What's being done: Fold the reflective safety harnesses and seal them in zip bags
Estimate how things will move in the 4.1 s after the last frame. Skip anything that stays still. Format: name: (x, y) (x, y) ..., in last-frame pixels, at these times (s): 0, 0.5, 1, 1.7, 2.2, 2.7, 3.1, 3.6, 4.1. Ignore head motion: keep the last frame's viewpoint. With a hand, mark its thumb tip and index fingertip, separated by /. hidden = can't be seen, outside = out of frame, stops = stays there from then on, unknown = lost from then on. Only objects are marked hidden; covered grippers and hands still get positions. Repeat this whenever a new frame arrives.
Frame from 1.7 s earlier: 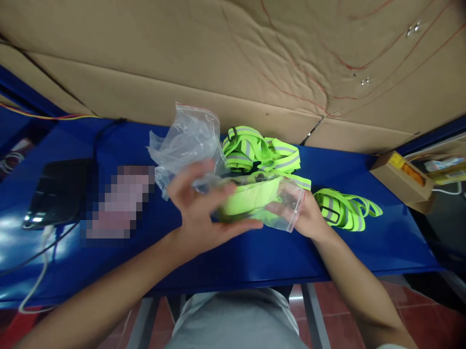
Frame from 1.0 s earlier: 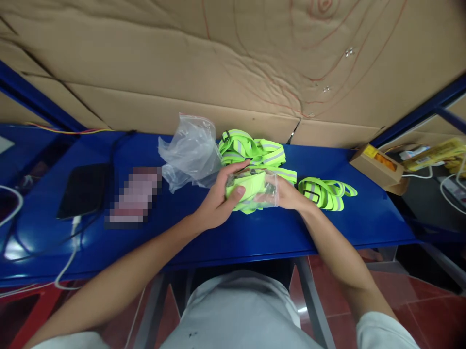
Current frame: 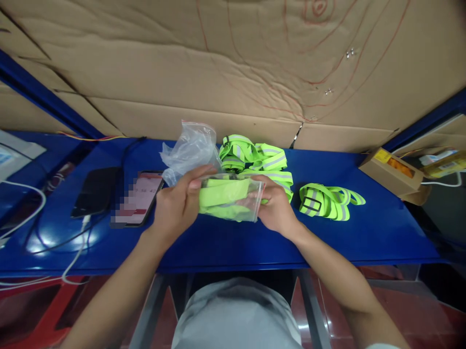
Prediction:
clear zip bag: (229, 198) (224, 179) (225, 170) (239, 197) (248, 191) (203, 143) (195, 146) (202, 166) (204, 164)
neon reflective harness: (227, 195) (236, 176) (236, 162) (241, 187) (265, 182) (308, 157) (300, 159) stops
neon reflective harness: (237, 152) (237, 152) (237, 152) (237, 152) (237, 152) (237, 152) (237, 152) (237, 147) (246, 146)
neon reflective harness: (262, 191) (262, 191) (262, 191) (262, 191) (262, 191) (262, 191) (253, 195) (279, 174) (288, 173)
neon reflective harness: (271, 158) (271, 158) (271, 158) (271, 158) (271, 158) (271, 158) (271, 158) (270, 148) (270, 148)
left hand: (202, 180)/(213, 163) (185, 142)/(193, 152) (190, 138)/(201, 157) (242, 182)/(243, 189) (239, 175)/(233, 186) (187, 141)/(182, 132) (203, 154)/(189, 129) (221, 177)/(205, 153) (223, 176)/(212, 156)
right hand: (236, 200)/(240, 201) (259, 184)/(263, 192) (269, 170)/(274, 174) (260, 180)/(259, 183) (305, 147)/(300, 162) (335, 144)/(342, 148) (228, 215)/(224, 187) (236, 179)/(223, 161) (229, 160)/(222, 148)

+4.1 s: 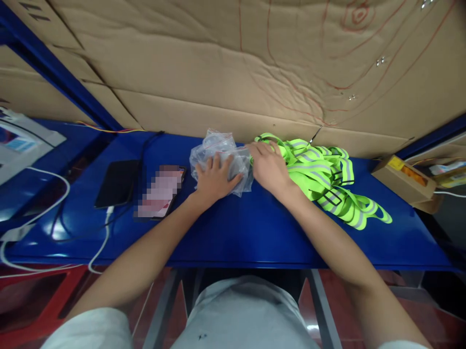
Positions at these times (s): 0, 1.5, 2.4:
neon reflective harness: (269, 147) (290, 158) (275, 195)
left hand: (240, 175)/(230, 155) (272, 195)/(265, 154) (277, 185)/(271, 176)
right hand: (251, 160)/(243, 148) (302, 146)/(297, 140) (273, 192)/(269, 183)

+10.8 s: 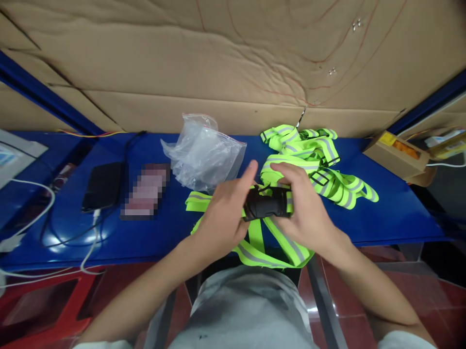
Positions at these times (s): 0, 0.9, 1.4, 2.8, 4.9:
neon reflective harness: (262, 221) (273, 136) (249, 109) (257, 110) (237, 127)
left hand: (248, 208)/(252, 161) (238, 92)/(272, 99) (205, 41)/(250, 88) (279, 105)/(269, 90) unknown
right hand: (279, 206)/(268, 168) (303, 41)/(278, 36) (276, 82)/(259, 103) (258, 75)/(245, 93) (246, 120)/(225, 104)

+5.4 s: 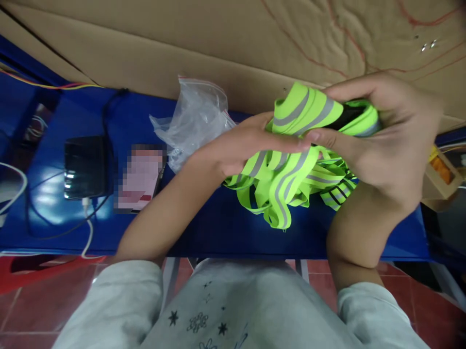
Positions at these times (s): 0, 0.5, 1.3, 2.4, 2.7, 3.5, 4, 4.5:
neon reflective harness: (295, 145) (274, 140) (290, 135) (241, 62) (244, 55) outside outside (315, 106)
right hand: (309, 135)/(314, 99) (289, 139)/(271, 105) (302, 117)/(296, 89) (257, 140)/(257, 111) (267, 129)/(264, 108) (258, 145)/(254, 137) (271, 163)/(265, 122) (344, 136)/(346, 157)

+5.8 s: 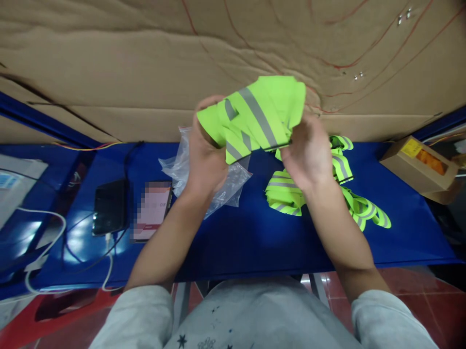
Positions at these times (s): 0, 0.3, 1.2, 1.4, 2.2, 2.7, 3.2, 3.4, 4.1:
clear zip bag: (215, 177) (215, 177) (225, 165) (239, 160) (248, 162) (244, 175) (238, 167) (235, 166) (244, 168)
neon reflective harness: (255, 118) (262, 127) (282, 126) (291, 123) (300, 133) (273, 145) (268, 145) (261, 149) (259, 164)
left hand: (248, 138)/(226, 100) (260, 143)/(246, 115) (253, 172)/(249, 137) (269, 160)/(253, 110) (286, 188)/(286, 132) (287, 173)/(278, 124) (278, 178)/(262, 117) (278, 173)/(262, 114) (274, 167)/(272, 115)
right hand: (311, 101)/(260, 111) (257, 144)/(267, 110) (275, 123)/(283, 115) (288, 122)/(287, 121) (293, 144)/(295, 117) (263, 139)/(264, 137) (257, 137)/(263, 123) (263, 139)/(258, 137) (254, 173)/(240, 161)

